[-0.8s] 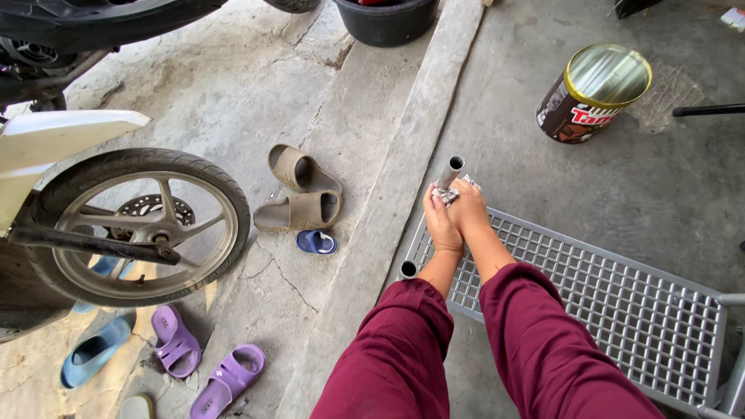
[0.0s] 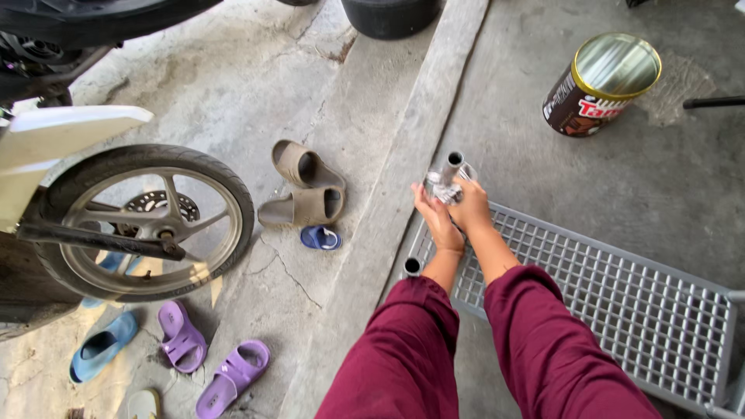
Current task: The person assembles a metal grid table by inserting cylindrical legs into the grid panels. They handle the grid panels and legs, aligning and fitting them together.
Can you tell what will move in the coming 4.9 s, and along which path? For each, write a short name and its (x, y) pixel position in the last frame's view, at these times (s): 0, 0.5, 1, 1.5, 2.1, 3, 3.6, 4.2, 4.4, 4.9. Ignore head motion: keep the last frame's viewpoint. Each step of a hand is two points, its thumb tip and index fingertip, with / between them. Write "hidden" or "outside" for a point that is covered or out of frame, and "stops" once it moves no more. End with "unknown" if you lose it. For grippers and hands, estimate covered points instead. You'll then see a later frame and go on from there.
checkered cloth rag: (448, 186) (449, 167) (447, 180) (505, 205) (518, 234) (513, 240) (508, 267) stops
gray tube leg: (451, 170) (448, 166) (466, 168) (469, 159) (446, 164) (449, 171) (444, 176) stops
left hand: (435, 204)/(421, 187) (438, 200)/(434, 183) (439, 205)/(426, 197) (487, 164)/(471, 97) (463, 146)/(465, 128) (467, 155)/(463, 113) (406, 300)/(404, 260) (415, 290)/(412, 279) (414, 289)/(412, 277) (413, 289)/(411, 270)
right hand: (438, 198)/(452, 177) (440, 182)/(461, 160) (439, 187)/(450, 177) (492, 230)/(499, 213) (505, 265)/(514, 247) (484, 281)/(504, 243) (405, 293)/(406, 257) (401, 283)/(406, 255) stops

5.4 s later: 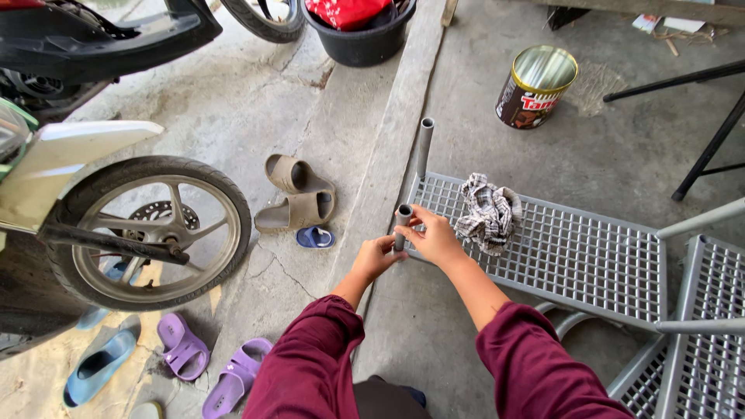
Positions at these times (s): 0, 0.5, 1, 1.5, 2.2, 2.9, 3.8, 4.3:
checkered cloth rag: (488, 214) (488, 214) (488, 214) (488, 214) (488, 214) (464, 242) (393, 230) (394, 243)
gray tube leg: (402, 226) (408, 245) (408, 245) (408, 245) (408, 245) (405, 234) stops
left hand: (406, 257)/(401, 243) (410, 167)/(398, 148) (425, 204)/(416, 170) (424, 203)/(415, 172) (424, 203)/(414, 173) (406, 255)/(405, 238) (395, 259)/(395, 256) (391, 256)/(390, 255)
right hand: (397, 230)/(402, 208) (436, 136)/(451, 108) (420, 140)/(426, 128) (418, 139)/(426, 127) (420, 142)/(427, 129) (456, 246)/(477, 215) (392, 232)/(400, 227) (393, 247)/(398, 237)

